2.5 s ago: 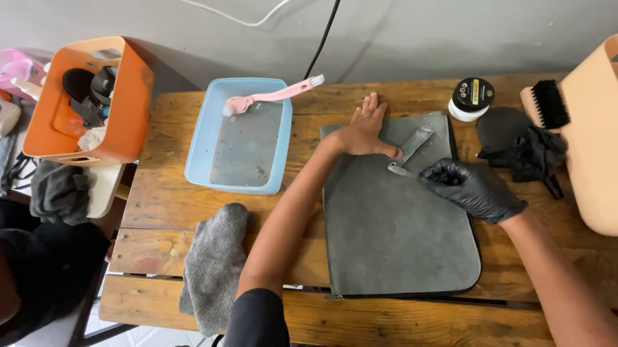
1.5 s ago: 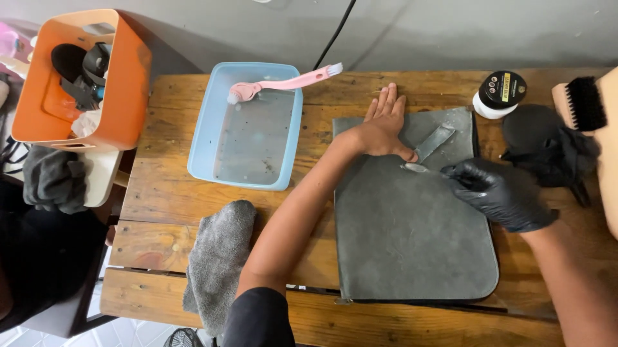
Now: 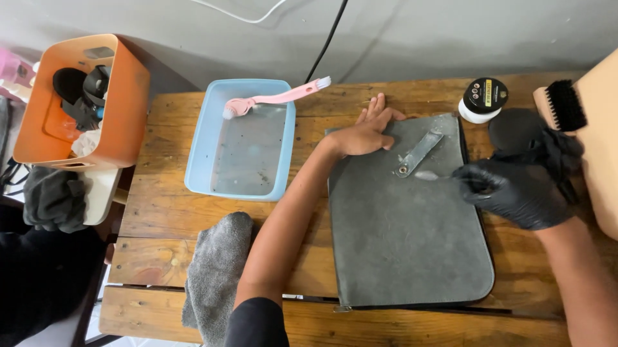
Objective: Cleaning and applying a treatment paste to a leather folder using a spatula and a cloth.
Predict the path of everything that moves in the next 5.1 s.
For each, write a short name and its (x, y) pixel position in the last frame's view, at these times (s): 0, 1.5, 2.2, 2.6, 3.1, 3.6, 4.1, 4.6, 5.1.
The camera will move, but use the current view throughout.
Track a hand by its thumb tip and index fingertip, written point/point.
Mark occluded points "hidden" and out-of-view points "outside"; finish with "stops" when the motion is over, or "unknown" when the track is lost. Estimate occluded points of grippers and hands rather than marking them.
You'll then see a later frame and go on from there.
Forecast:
grey microfiber cloth: (216, 275) (221, 260) (329, 188) (382, 139) (406, 83) (433, 146) (436, 128) (443, 133) (431, 127)
small clear toothbrush: (442, 177) (461, 129) (454, 82) (467, 105) (466, 116) (462, 125) (469, 113) (476, 99) (464, 105)
left hand: (387, 145)/(404, 121) (282, 263)/(211, 245) (312, 171)/(321, 156) (378, 120)/(380, 118) (414, 61)/(398, 43) (421, 171)/(446, 130) (438, 128)/(431, 111) (446, 156)/(426, 124) (427, 143)/(419, 125)
right hand: (462, 185)/(458, 173) (456, 151)/(454, 157) (434, 114)/(442, 108) (442, 133)/(449, 127) (444, 141)/(445, 131) (438, 139)/(443, 133) (439, 131)/(447, 126) (469, 123)/(465, 127) (444, 135)/(446, 127)

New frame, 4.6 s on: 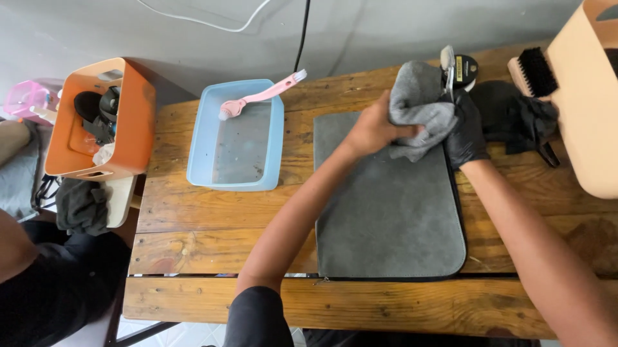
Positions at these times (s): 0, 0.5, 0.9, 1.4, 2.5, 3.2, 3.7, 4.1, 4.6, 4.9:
grey microfiber cloth: (421, 111) (411, 107) (408, 104) (373, 72) (224, 248) stops
small clear toothbrush: (450, 75) (440, 83) (433, 88) (424, 95) (419, 96) (426, 89) (329, 100) (225, 130) (257, 126) (246, 141)
left hand: (421, 131)/(403, 104) (405, 121)/(397, 106) (397, 114)/(389, 92) (364, 83)/(356, 59) (271, 280)/(274, 243) (353, 187)/(332, 158) (347, 182)/(329, 157) (344, 185)/(330, 159) (355, 195)/(347, 190) (353, 197)/(349, 185)
right hand: (447, 99)/(444, 103) (425, 113)/(428, 107) (422, 101)/(419, 86) (423, 118)/(425, 127) (429, 118)/(430, 108) (428, 112)/(436, 106) (350, 115)/(348, 105) (227, 123)/(233, 122) (259, 122)/(276, 134) (252, 145)/(264, 148)

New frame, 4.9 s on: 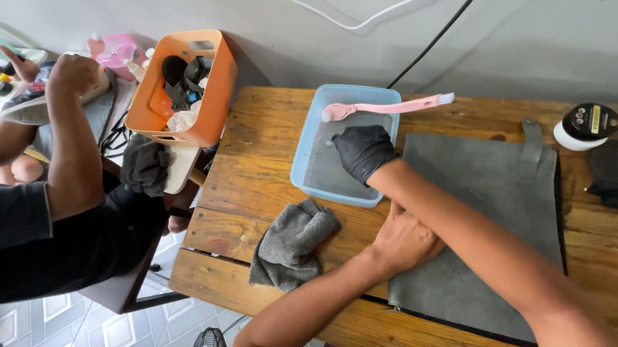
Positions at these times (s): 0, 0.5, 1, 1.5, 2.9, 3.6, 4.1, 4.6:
small clear toothbrush: (333, 142) (345, 142) (367, 140) (391, 138) (513, 149) (569, 156) (564, 142) (544, 148)
left hand: (451, 231)/(445, 216) (459, 233)/(457, 202) (441, 237)/(446, 206) (461, 237)/(438, 196) (464, 244)/(451, 194) (430, 257)/(388, 207) (417, 267)/(398, 236) (373, 206)/(376, 212)
right hand: (339, 147)/(350, 153) (336, 116)/(343, 137) (337, 134)/(346, 141) (393, 133)/(413, 134) (537, 163)/(526, 150) (593, 170)/(588, 158) (580, 163)/(572, 156) (564, 169)/(562, 165)

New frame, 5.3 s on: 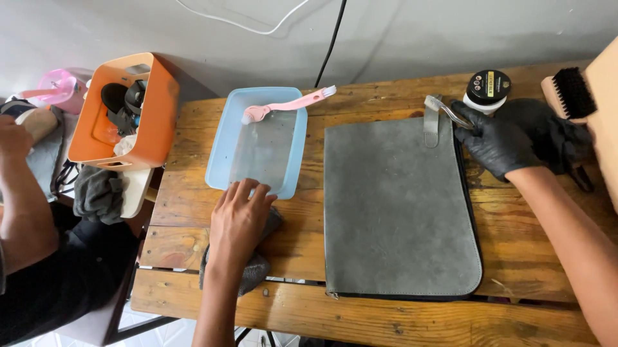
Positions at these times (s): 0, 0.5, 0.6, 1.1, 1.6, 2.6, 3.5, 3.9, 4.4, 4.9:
grey leather folder: (398, 207) (382, 224) (370, 225) stops
grey microfiber cloth: (247, 258) (247, 258) (247, 258) (247, 258) (247, 258) (247, 258) (247, 258) (247, 258) (247, 258) (249, 234)
small clear toothbrush: (446, 111) (441, 126) (439, 128) (446, 144) (434, 160) (439, 166) (428, 174) (428, 143) (430, 136) (443, 142)
left hand: (271, 197)/(263, 199) (396, 248)/(384, 215) (422, 288)/(426, 235) (406, 306)/(447, 255) (408, 305)/(446, 252) (409, 306)/(449, 256) (410, 303)/(446, 253) (422, 240)/(404, 190) (449, 288)/(452, 218) (246, 243)/(227, 227)
right hand: (457, 131)/(454, 104) (450, 145)/(455, 139) (448, 147)/(449, 132) (457, 140)/(460, 139) (450, 154)/(463, 158) (461, 163)/(456, 159) (448, 176)/(436, 173) (442, 155)/(439, 147) (444, 144)/(442, 138) (453, 148)/(458, 144)

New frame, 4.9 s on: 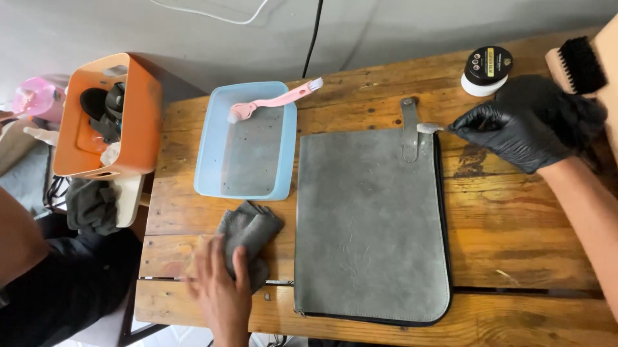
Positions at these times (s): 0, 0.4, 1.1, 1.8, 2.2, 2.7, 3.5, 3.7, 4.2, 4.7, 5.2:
grey microfiber cloth: (246, 241) (234, 248) stops
small clear toothbrush: (442, 129) (444, 137) (439, 154) (437, 146) (436, 148) (441, 134) (437, 146) (437, 151) (442, 156) (431, 147) (421, 149)
left hand: (243, 252)/(222, 236) (356, 267)/(351, 241) (420, 262)/(427, 228) (418, 260)/(428, 228) (422, 264)/(428, 230) (420, 270)/(432, 234) stops
right hand: (454, 135)/(459, 130) (464, 140)/(456, 130) (458, 154)/(452, 147) (456, 150)/(452, 140) (456, 149)/(451, 142) (458, 141)/(458, 134) (453, 145)/(451, 139) (456, 152)/(451, 143) (459, 155)/(455, 148) (447, 149)/(448, 142) (436, 146)/(439, 144)

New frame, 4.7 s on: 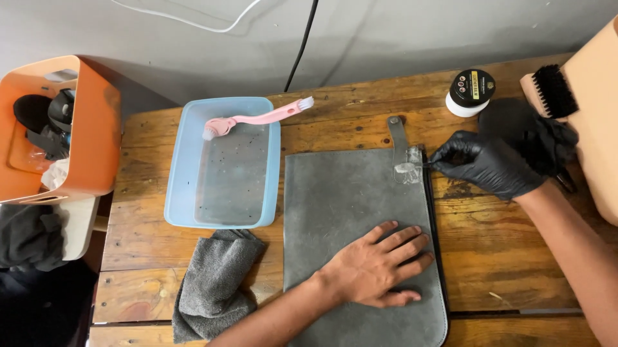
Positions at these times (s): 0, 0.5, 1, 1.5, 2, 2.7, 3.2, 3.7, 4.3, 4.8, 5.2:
small clear toothbrush: (420, 166) (411, 168) (418, 163) (408, 157) (405, 157) (401, 164) (425, 174) (409, 178) (412, 172) (412, 165) (403, 152)
right hand: (436, 168)/(436, 160) (425, 165)/(429, 163) (435, 164)/(434, 155) (425, 160)/(426, 153) (420, 159)/(425, 155) (414, 163)/(420, 159) (444, 171)/(449, 173) (423, 177)/(424, 173) (425, 173)/(441, 172) (416, 171)/(435, 173) (416, 151)/(434, 152)

